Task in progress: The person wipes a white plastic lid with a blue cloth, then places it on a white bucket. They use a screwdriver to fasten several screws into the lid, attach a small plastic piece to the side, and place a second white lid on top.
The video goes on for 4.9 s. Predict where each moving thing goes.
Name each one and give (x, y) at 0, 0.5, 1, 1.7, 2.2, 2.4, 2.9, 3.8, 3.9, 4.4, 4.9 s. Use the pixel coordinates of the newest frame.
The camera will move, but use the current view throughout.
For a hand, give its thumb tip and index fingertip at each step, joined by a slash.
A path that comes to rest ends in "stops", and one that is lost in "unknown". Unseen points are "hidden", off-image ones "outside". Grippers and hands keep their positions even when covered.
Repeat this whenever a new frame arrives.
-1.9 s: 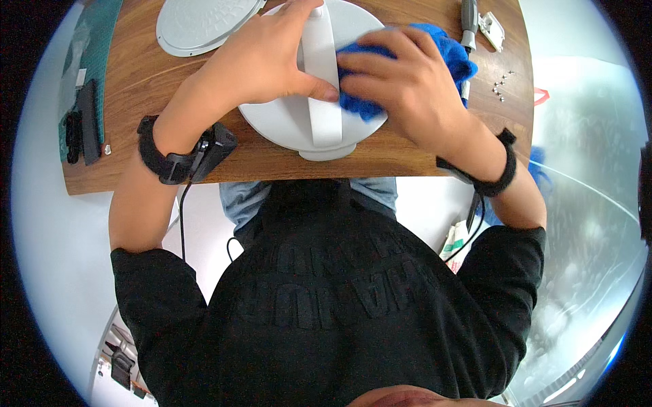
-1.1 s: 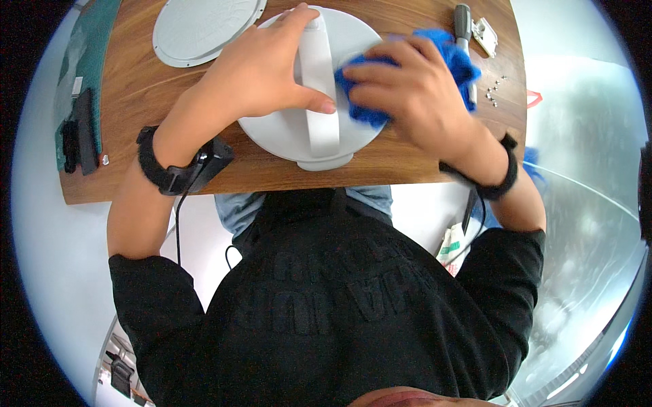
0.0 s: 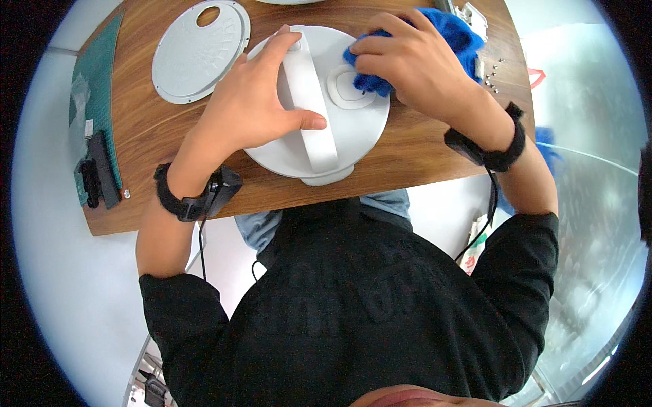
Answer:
blue cloth: (423, 49) (390, 29) (411, 54) (406, 110) (391, 63) (371, 17) (382, 115) (213, 113) (231, 125) (233, 129) (228, 82)
white lid with handle: (314, 102) (312, 104) (314, 108) (310, 108) (308, 105) (313, 105) (310, 106) (297, 119) (303, 112) (307, 104) (305, 103)
left hand: (315, 124)/(293, 34) (310, 124)/(293, 34) (305, 118)/(291, 34) (324, 119)/(285, 34) (318, 122)/(292, 32) (320, 122)/(291, 33) (319, 117)/(299, 27) (212, 135)/(181, 82) (214, 145)/(226, 92) (236, 143)/(266, 108) (223, 86)/(261, 61)
right hand: (383, 69)/(362, 66) (342, 56)/(335, 55) (377, 78)/(375, 72) (373, 177)/(360, 165) (344, 89)/(334, 80) (325, 35)/(314, 27) (385, 117)/(347, 112) (272, 83)/(254, 23) (293, 79)/(280, 21) (299, 109)/(287, 51) (298, 110)/(288, 54)

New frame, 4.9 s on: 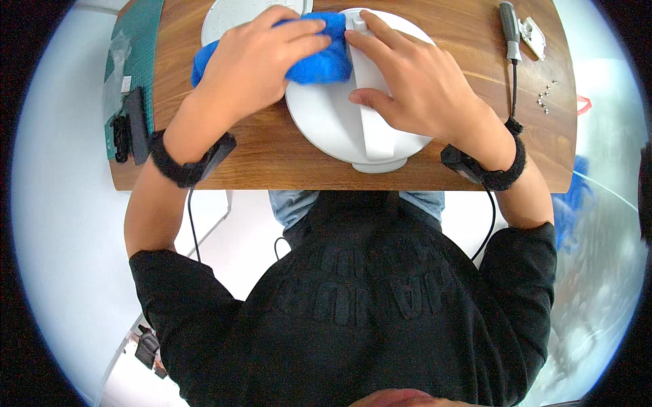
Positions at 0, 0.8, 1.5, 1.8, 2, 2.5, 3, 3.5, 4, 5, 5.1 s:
blue cloth: (287, 53) (299, 120) (290, 140) (297, 154) (299, 160) (293, 147) (287, 36) (297, 146) (278, 149) (284, 24) (268, 23)
left hand: (281, 56)/(325, 38) (313, 119)/(338, 116) (302, 149)/(326, 138) (308, 168)/(325, 157) (318, 180)/(330, 173) (303, 164)/(324, 157) (294, 33)/(323, 14) (306, 156)/(332, 147) (302, 168)/(314, 157) (263, 24)/outside (251, 14)/outside

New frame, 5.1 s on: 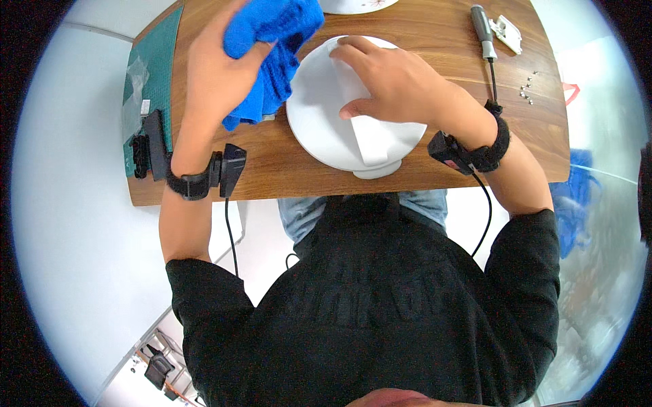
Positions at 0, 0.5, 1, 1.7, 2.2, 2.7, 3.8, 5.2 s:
blue cloth: (270, 51) (407, 137) (429, 170) (413, 181) (448, 106) (460, 71) (224, 137) (310, 85)
white lid with handle: (358, 106) (362, 131) (363, 109) (363, 110) (362, 105) (358, 101) (189, 103) (174, 109)
left hand: (256, 44)/(247, 13) (386, 156)/(391, 36) (367, 130)/(371, 67) (370, 135)/(366, 71) (344, 113)/(373, 69) (319, 85)/(353, 64) (169, 113)/(170, 91) (289, 88)/(315, 75)
right hand: (341, 109)/(338, 55) (395, 87)/outside (417, 187)/(386, 175) (390, 200)/(364, 182) (477, 116)/(453, 68) (465, 71)/(458, 18) (257, 137)/(235, 133) (370, 102)/(318, 58)

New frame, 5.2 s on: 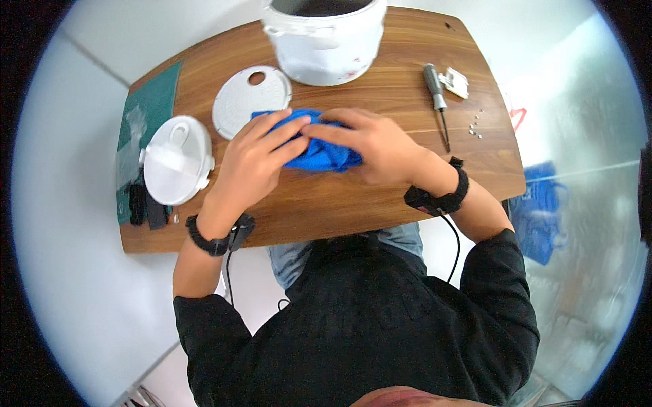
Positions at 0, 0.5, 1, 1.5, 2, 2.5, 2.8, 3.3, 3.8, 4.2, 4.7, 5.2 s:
blue cloth: (314, 144) (454, 33) (422, 28) stops
round inner lid with hole: (252, 102) (252, 102) (252, 102) (252, 102) (252, 102) (255, 102) (256, 123) (248, 138) (213, 137) (239, 58) (347, 22) (348, 33)
white bucket-shaped cooker body: (324, 35) (324, 35) (324, 35) (336, 39) (353, 66) stops
left hand: (285, 148)/(305, 138) (363, 76)/(372, 56) (314, 62)/(255, 24) (322, 73)/(270, 31) (288, 126)/(260, 75) (282, 130)/(269, 97) (280, 153)/(276, 120) (257, 168)/(260, 150) (210, 136)/(180, 113) (202, 109)/(198, 90) (288, 22)/(292, 10) (295, 23)/(289, 6)
right hand: (347, 158)/(310, 124) (424, 57)/(437, 39) (390, 24)/(397, 12) (385, 38)/(393, 15) (423, 87)/(426, 76) (349, 169)/(339, 152) (331, 172)/(315, 144) (303, 153)/(287, 127) (267, 137)/(269, 129) (264, 127)/(270, 90) (429, 22)/outside (397, 36)/(404, 15)

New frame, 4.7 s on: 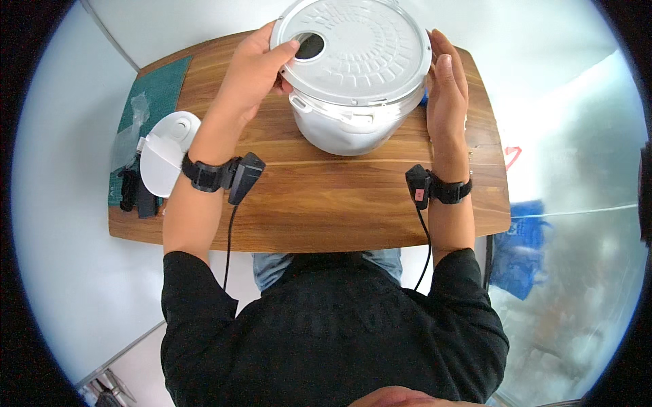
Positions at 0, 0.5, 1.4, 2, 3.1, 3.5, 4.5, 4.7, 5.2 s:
round inner lid with hole: (351, 47) (352, 57) (352, 66) (354, 65) (357, 67) (352, 61) stops
gray-handled screwdriver: (433, 132) (433, 132) (433, 132) (433, 132) (433, 132) (433, 132) (458, 125) (495, 146) (496, 158)
left hand: (295, 40)/(302, 27) (303, 41)/(299, 22) (305, 45)/(294, 32) (332, 73)/(313, 31) (333, 67)/(332, 33) (298, 37)/(293, 13) (418, 160)/(418, 154) (440, 166)/(441, 156) (449, 166)/(449, 160)
right hand: (432, 55)/(434, 32) (399, 65)/(409, 45) (393, 78)/(403, 53) (390, 70)/(397, 48) (392, 72)/(393, 53) (441, 96)/(451, 75) (455, 118)/(459, 107) (494, 136)/(502, 122) (497, 148)/(508, 133)

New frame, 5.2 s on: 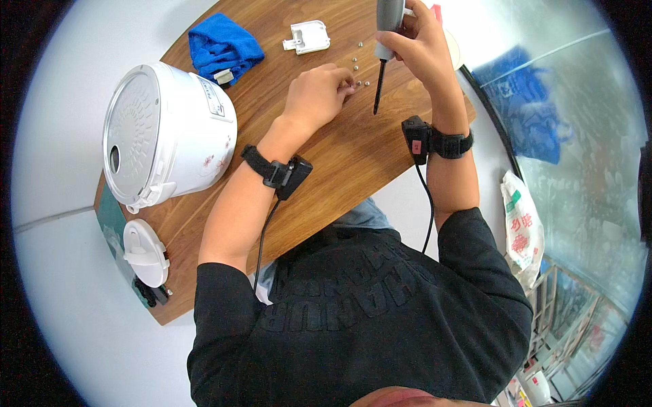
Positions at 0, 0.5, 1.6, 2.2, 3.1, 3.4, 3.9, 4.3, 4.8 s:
gray-handled screwdriver: (385, 47) (361, 44) (131, 209) (113, 226) (61, 196) (66, 185) (69, 178) (68, 181) (70, 184)
small metal screw: (352, 86) hidden (197, 228) (185, 231) (138, 188) (142, 179) (129, 201) (118, 221) (112, 227)
left hand: (350, 89)/(347, 82) (308, 117)/(308, 107) (208, 218)/(195, 205) (196, 220)/(185, 209) (149, 175)/(136, 166) (152, 167)/(140, 156) (143, 169)/(134, 162) (138, 160)/(136, 154) (139, 159)/(139, 155)
right hand: (380, 32)/(390, 2) (357, 29)/(362, 13) (120, 161)/(116, 99) (106, 187)/(92, 110) (59, 175)/(59, 152) (69, 169)/(70, 151) (77, 186)/(76, 156) (71, 171)/(63, 145) (77, 199)/(76, 166)

